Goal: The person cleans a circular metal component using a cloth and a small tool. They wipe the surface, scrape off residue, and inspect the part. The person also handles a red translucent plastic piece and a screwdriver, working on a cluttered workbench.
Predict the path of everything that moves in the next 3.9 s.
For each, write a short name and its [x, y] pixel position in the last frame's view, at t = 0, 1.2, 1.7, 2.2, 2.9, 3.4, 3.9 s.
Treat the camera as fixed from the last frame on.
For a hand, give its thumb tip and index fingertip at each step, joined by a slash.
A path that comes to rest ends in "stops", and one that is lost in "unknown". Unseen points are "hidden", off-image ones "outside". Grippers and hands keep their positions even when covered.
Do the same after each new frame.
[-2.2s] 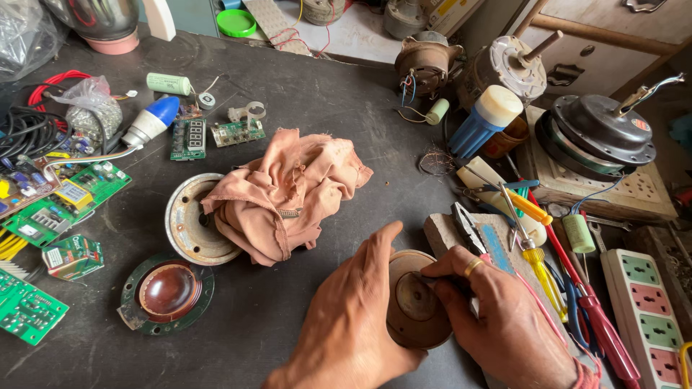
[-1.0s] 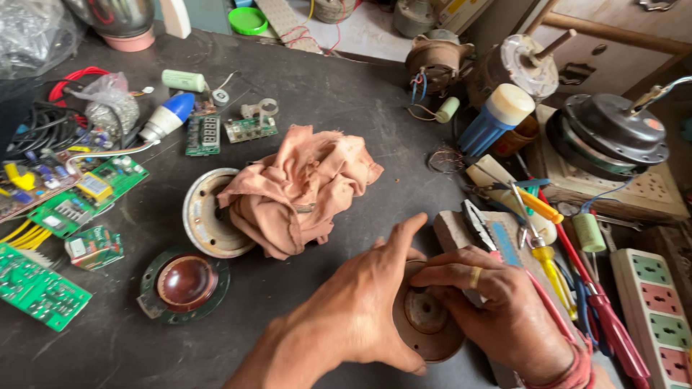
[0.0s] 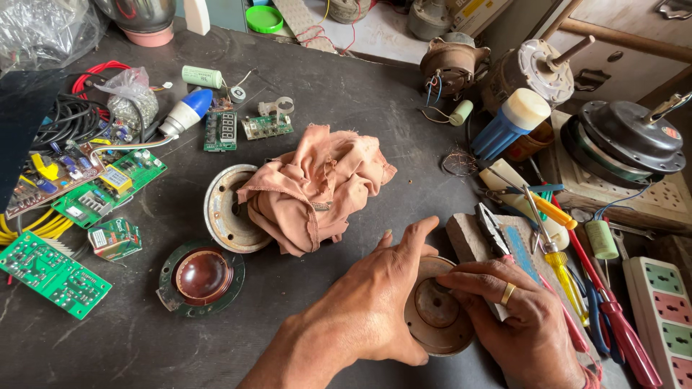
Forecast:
small dark piece of sandpaper: [441, 286] [464, 269] [475, 273] [473, 262] [477, 279] [465, 284] [482, 260]
left hand: [420, 359]/[426, 215] [411, 359]/[426, 216] [470, 322]/[419, 220] [466, 225]/[458, 264] [441, 375]/[415, 236] [434, 366]/[412, 263] [426, 368]/[421, 245]
right hand: [461, 296]/[450, 276] [487, 267]/[475, 254] [494, 271]/[475, 262] [482, 269]/[476, 261] [478, 290]/[476, 277] [464, 296]/[462, 289] [495, 276]/[486, 259]

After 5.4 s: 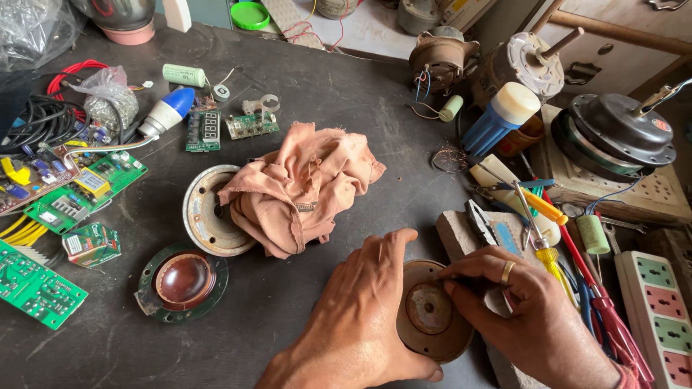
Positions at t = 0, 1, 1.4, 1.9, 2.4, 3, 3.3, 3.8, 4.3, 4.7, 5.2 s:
small dark piece of sandpaper: [448, 280] [418, 289] [445, 249] [446, 279] hidden hidden hidden hidden [440, 283] hidden hidden
left hand: [431, 372]/[405, 233] [415, 368]/[417, 215] [406, 368]/[419, 206] [420, 368]/[405, 220] [416, 369]/[411, 217] [417, 369]/[417, 216] [415, 367]/[416, 213] [414, 369]/[413, 214] [412, 366]/[408, 212] [409, 365]/[414, 214] [409, 361]/[412, 215]
right hand: [454, 295]/[449, 280] [439, 306]/[418, 283] [472, 263]/[457, 248] [467, 286]/[451, 272] [464, 292]/[440, 271] [462, 300]/[432, 277] [473, 307]/[438, 275] [475, 307]/[435, 276] [477, 295]/[460, 273] [468, 303]/[439, 270] [453, 313]/[432, 301]

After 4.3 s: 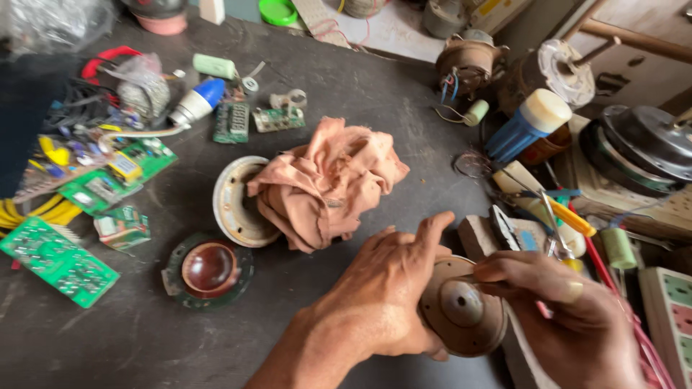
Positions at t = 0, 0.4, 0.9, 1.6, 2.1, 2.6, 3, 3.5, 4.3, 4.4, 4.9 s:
rusty round metal speaker magnet: [462, 305] [464, 303] [463, 301] [455, 296] [441, 291] [430, 287] [430, 287] [439, 287] [453, 288] [455, 288] [444, 293]
small dark piece of sandpaper: [471, 280] hidden hidden [528, 265] [516, 260] [537, 261] [562, 261] [612, 261] stops
pink cloth rag: [327, 183] [327, 183] [327, 183] [327, 183] [327, 183] [327, 183] [462, 120] [497, 253] [485, 252] [470, 272] [512, 272]
left hand: [438, 362]/[438, 209] [435, 361]/[445, 211] [435, 357]/[443, 212] [407, 275]/[415, 216] [402, 285]/[389, 240] [376, 196]/[381, 128] [453, 137]/[449, 102] [461, 296]/[454, 237] [472, 324]/[440, 242] [470, 326]/[436, 243] [490, 330]/[443, 231]
right hand: [506, 295]/[491, 272] [496, 303]/[468, 268] [480, 312]/[461, 298] [533, 261]/[539, 224] [529, 241]/[534, 229] [521, 257]/[528, 241] [514, 258]/[519, 216] [461, 309]/[447, 264] [449, 304]/[436, 273] [449, 324]/[436, 288] [481, 313]/[472, 286]

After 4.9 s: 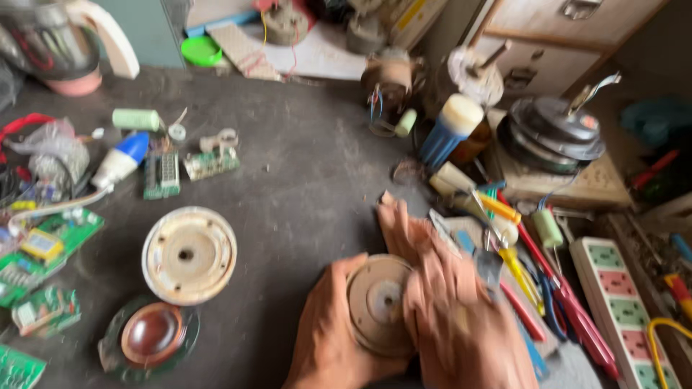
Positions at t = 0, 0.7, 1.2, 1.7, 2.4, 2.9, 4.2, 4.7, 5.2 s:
rusty round metal speaker magnet: [386, 304] [388, 304] [394, 306] [395, 311] [393, 304] [394, 312] [404, 318] stops
pink cloth rag: [435, 276] [448, 301] [447, 298] [460, 343] [445, 315] [442, 319] [456, 335] [465, 337] [459, 336]
left hand: [421, 334]/[367, 250] [420, 339]/[369, 252] [421, 345]/[371, 251] [415, 353]/[374, 262] [384, 319]/[380, 246] [393, 356]/[397, 263] [400, 329]/[385, 259] [407, 373]/[394, 273] [404, 388]/[397, 270]
right hand: [416, 318]/[404, 295] [442, 314]/[438, 294] [437, 303]/[434, 281] [490, 328]/[487, 309] [436, 300]/[436, 279] [435, 298]/[432, 280] [448, 314]/[445, 295] [453, 316]/[440, 294] [422, 286]/[419, 278]

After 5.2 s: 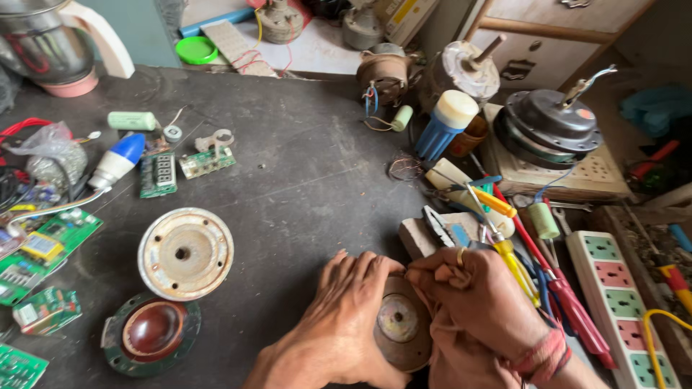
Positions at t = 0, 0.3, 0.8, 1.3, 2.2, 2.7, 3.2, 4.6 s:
rusty round metal speaker magnet: [398, 320] [392, 311] [389, 309] [389, 309] [388, 306] [388, 307] [388, 307] [392, 291]
pink cloth rag: [454, 333] [466, 343] [441, 331] [444, 333] [438, 344] [444, 366] hidden [233, 249]
left hand: [400, 385]/[392, 268] [374, 367]/[350, 216] [397, 357]/[373, 263] [400, 364]/[374, 260] [405, 356]/[374, 256] [417, 330]/[361, 200] [361, 243]/[320, 150] [388, 323]/[364, 213]
right hand: [417, 283]/[415, 275] [442, 325]/[439, 319] [429, 296]/[426, 276] [422, 290]/[430, 282] [422, 286]/[429, 282] [458, 320]/[434, 313] [519, 215]/[442, 204] [461, 224]/[411, 247]

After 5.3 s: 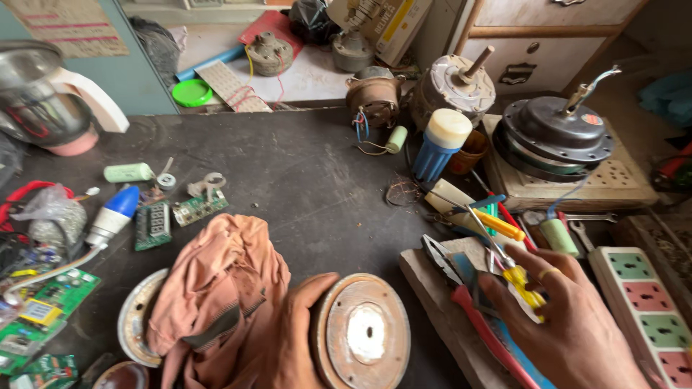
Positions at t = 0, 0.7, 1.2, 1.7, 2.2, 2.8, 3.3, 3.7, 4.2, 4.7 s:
rusty round metal speaker magnet: [364, 332] [368, 345] [370, 347] [374, 351] [383, 359] [382, 357] [383, 359] [387, 360] stops
small dark piece of sandpaper: [492, 296] [413, 314] [398, 323] [403, 329] [417, 331] [407, 334] [402, 332] [425, 321] [408, 334] [399, 340]
left hand: [369, 355]/[323, 276] [366, 342]/[327, 283] [385, 367]/[327, 282] [370, 346]/[334, 283] [377, 354]/[343, 291] [389, 379]/[345, 289] [392, 382]/[348, 292] outside/[350, 294] stops
right hand: [488, 292]/[506, 252] [434, 324]/[425, 303] [420, 340]/[409, 316] [417, 334]/[411, 319] [439, 334]/[434, 310] [424, 339]/[410, 326] [422, 338]/[413, 321] [433, 327]/[424, 312] [426, 334]/[410, 323] [420, 344]/[407, 329]

